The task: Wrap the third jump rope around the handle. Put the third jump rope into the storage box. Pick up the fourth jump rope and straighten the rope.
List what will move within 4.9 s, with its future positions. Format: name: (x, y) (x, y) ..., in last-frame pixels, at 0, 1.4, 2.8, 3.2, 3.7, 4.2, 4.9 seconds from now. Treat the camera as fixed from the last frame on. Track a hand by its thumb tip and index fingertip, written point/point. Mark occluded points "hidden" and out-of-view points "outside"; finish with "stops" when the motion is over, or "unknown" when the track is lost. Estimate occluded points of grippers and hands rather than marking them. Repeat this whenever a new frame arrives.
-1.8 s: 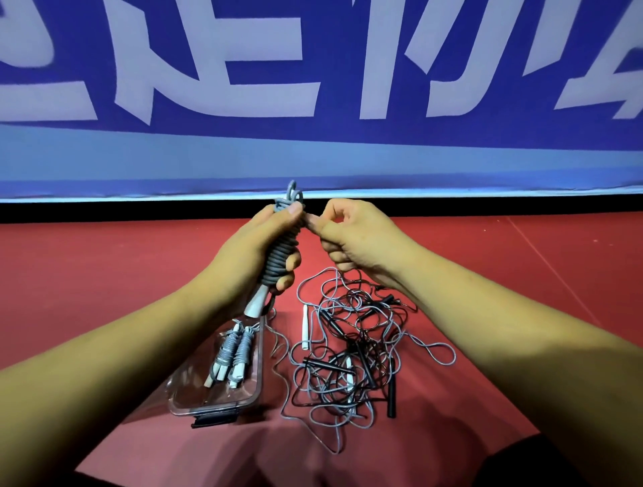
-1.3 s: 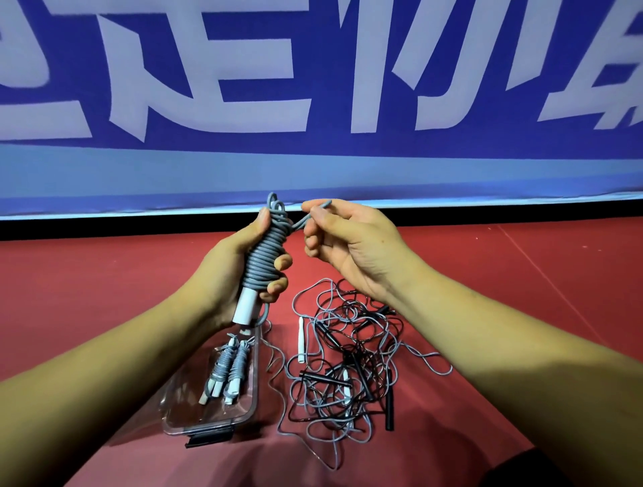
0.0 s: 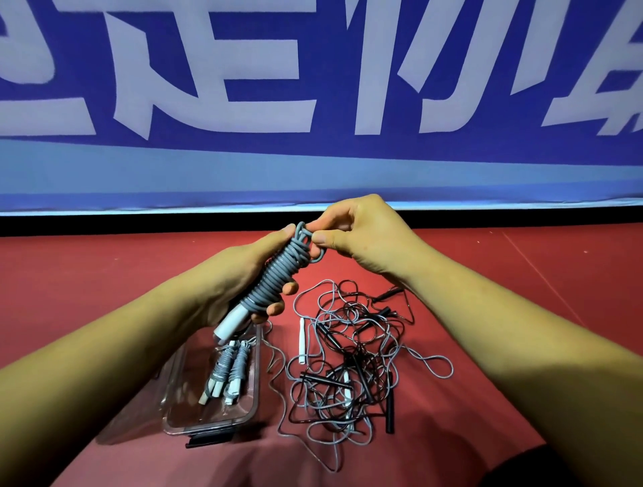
gray jump rope with white handles: (269, 282) (264, 287) (260, 308) (248, 317) (207, 360) (230, 367) (220, 381)
gray jump rope with black handles: (331, 379) (331, 379) (331, 379) (331, 379) (331, 379) (323, 375) (318, 329)
left hand: (301, 237)/(319, 251) (290, 234)/(297, 258) (286, 262)/(286, 278) (275, 278)/(276, 289) (230, 343)/(227, 350) (239, 365)/(233, 359) (308, 335)/(313, 313)
right hand: (317, 236)/(311, 229) (300, 231)/(302, 233) (300, 233)/(309, 261) (296, 247)/(298, 260) (304, 327)/(306, 336) (316, 381)/(317, 376) (331, 340)/(325, 339)

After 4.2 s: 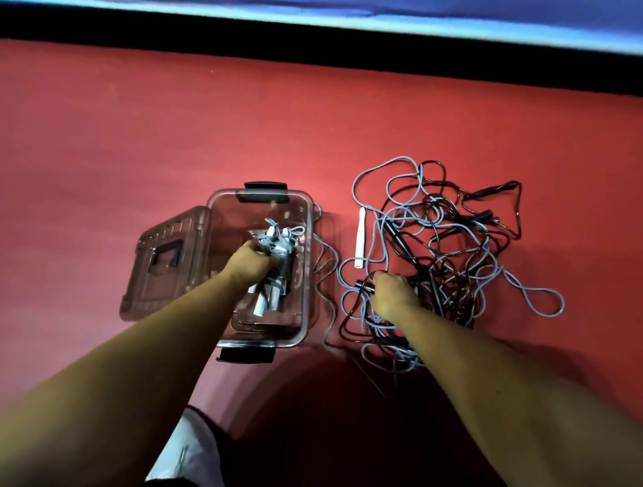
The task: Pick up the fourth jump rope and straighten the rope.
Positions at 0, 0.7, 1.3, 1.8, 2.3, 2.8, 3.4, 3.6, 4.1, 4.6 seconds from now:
gray jump rope with white handles: (269, 269) (260, 331) stops
gray jump rope with black handles: (387, 291) (451, 277) outside hidden hidden hidden hidden hidden (284, 24) hidden
left hand: (281, 265)/(272, 255) (423, 281)/(429, 236) (465, 247)/(482, 269) outside unknown
right hand: (376, 295)/(378, 288) (455, 290)/(445, 285) outside outside outside/(640, 226) outside outside unknown

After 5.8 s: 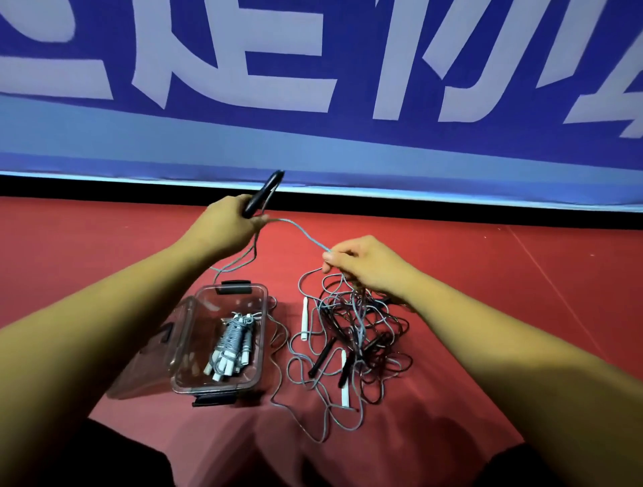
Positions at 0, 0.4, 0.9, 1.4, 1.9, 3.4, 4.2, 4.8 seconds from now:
gray jump rope with black handles: (260, 201) (280, 178) (309, 206) (241, 188) (276, 189) (304, 197) (306, 204) (273, 194)
left hand: (268, 217)/(264, 212) (306, 187)/(293, 203) (319, 224)/(319, 232) (255, 203)/(258, 204) (302, 191)/(305, 216) (323, 218)/(315, 222) (328, 221)/(323, 233) (284, 211)/(282, 212)
right hand: (323, 254)/(324, 272) (328, 261)/(337, 275) (321, 229)/(320, 247) (347, 255)/(350, 270) (336, 241)/(339, 256) (335, 227)/(342, 244) (325, 222)/(330, 242) (338, 242)/(339, 262)

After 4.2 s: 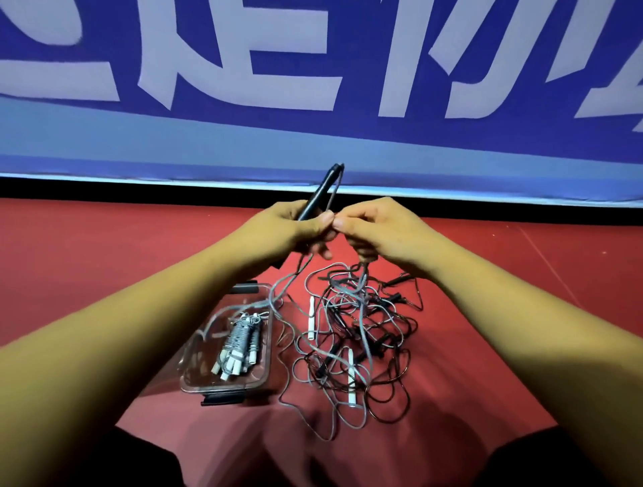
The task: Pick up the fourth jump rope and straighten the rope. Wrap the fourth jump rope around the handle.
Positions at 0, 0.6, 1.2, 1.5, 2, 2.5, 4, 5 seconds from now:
gray jump rope with black handles: (313, 203) (280, 194) (244, 198) (298, 203) (260, 199) (291, 194) (318, 273) (322, 258)
left hand: (336, 220)/(330, 233) (291, 210)/(289, 212) (267, 200)/(258, 206) (319, 222)/(318, 227) (280, 208)/(278, 215) (311, 203)/(295, 209) (349, 275)/(358, 282) (330, 269)/(347, 272)
right hand: (333, 221)/(337, 242) (346, 242)/(346, 261) (365, 253)/(374, 273) (348, 231)/(344, 251) (372, 263)/(365, 275) (353, 270)/(364, 282) (353, 238)/(355, 245) (354, 219)/(350, 239)

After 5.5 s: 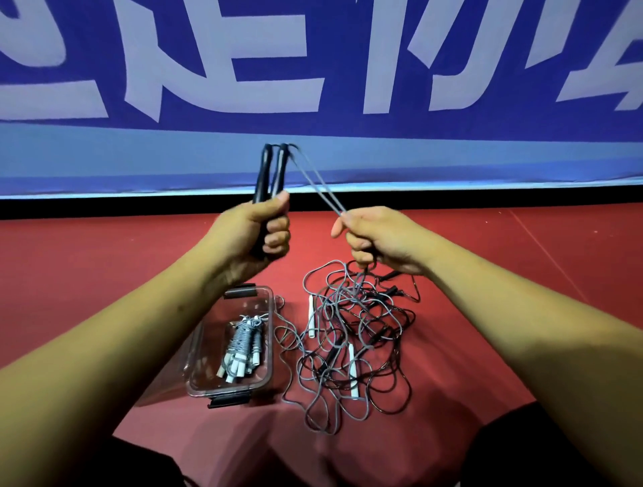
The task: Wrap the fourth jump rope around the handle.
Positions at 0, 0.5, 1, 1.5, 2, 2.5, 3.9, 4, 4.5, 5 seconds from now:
gray jump rope with black handles: (270, 196) (224, 197) (243, 199) (253, 204) (279, 235) (294, 281) (311, 314) (318, 315) (306, 240) (278, 228)
left hand: (292, 201)/(277, 215) (237, 180)/(246, 184) (258, 180)/(270, 195) (258, 221)/(255, 219) (296, 240)/(296, 264) (282, 303)/(278, 294) (304, 330)/(293, 311) (318, 333)/(297, 318) (316, 259)/(303, 243) (283, 246)/(274, 228)
right hand: (341, 214)/(335, 234) (287, 259)/(282, 276) (266, 278)/(258, 296) (307, 253)/(315, 260) (345, 228)/(386, 230) (346, 223)/(350, 229) (329, 235)/(332, 239) (330, 235)/(332, 240) (321, 260)/(325, 275) (314, 261)/(313, 270)

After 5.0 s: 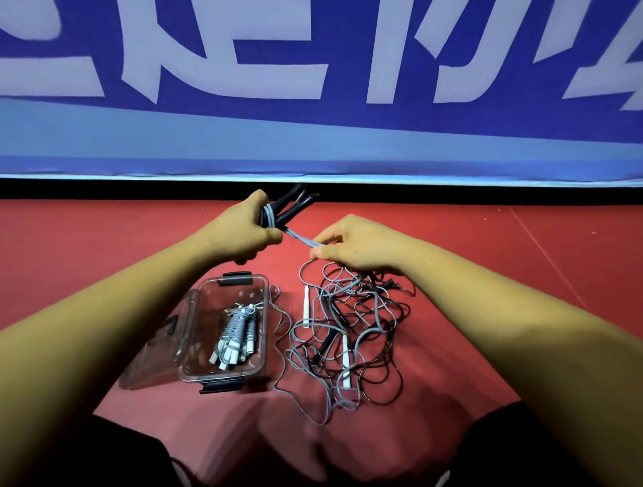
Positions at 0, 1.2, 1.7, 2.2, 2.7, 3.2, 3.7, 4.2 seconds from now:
gray jump rope with black handles: (275, 214) (293, 199) (215, 198) (271, 280) (308, 278) (301, 227) (271, 211) (280, 252)
left hand: (280, 233)/(271, 215) (302, 218)/(304, 201) (228, 213)/(213, 206) (269, 299)/(264, 280) (316, 295)/(317, 286) (316, 243)/(326, 198) (286, 226)/(269, 214) (282, 275)/(282, 252)
right hand: (310, 249)/(310, 259) (311, 222)/(318, 236) (316, 248)/(311, 262) (291, 235)/(303, 242) (339, 192)/(346, 203) (325, 242)/(330, 263) (309, 247)/(319, 272) (298, 239)/(306, 245)

